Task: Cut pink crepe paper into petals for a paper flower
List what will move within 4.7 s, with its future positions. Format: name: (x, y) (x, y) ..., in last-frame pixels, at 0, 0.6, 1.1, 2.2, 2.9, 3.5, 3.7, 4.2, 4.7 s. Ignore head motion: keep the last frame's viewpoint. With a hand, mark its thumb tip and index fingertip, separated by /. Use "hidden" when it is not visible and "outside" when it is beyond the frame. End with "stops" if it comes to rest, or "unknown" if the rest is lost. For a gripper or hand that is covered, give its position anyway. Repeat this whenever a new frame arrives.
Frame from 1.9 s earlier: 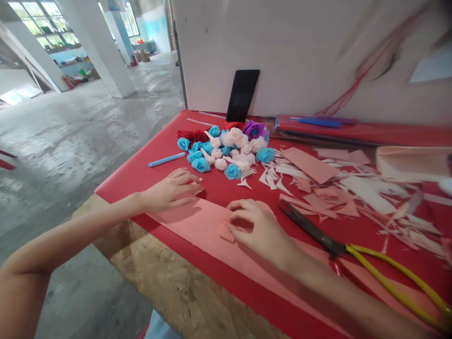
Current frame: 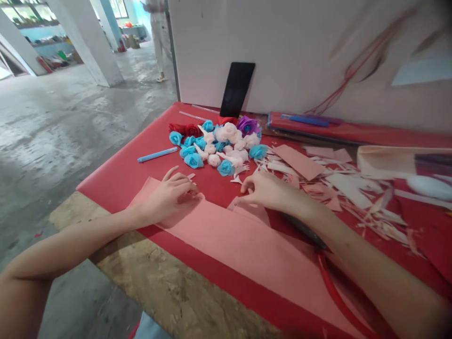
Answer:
narrow pink paper strip: (232, 204) (225, 203) (200, 173) (193, 180) (197, 188) stops
narrow pink paper strip: hidden hidden (221, 205) (221, 205) (221, 205) (224, 207) (222, 199) (199, 169) (193, 185)
left hand: (198, 198)/(195, 197) (179, 193)/(178, 192) (177, 194)/(176, 191) (176, 191)/(173, 194) (175, 192)/(176, 197) (176, 193)/(178, 199) (176, 192)/(176, 198) (171, 195)/(173, 198) (168, 191)/(169, 199)
right hand: (238, 200)/(244, 201) (229, 200)/(232, 200) (215, 160)/(216, 161) (189, 173)/(191, 176) (222, 188)/(221, 190) (227, 205)/(233, 207) (232, 195)/(240, 198) (213, 166)/(219, 167) (206, 179)/(207, 181)

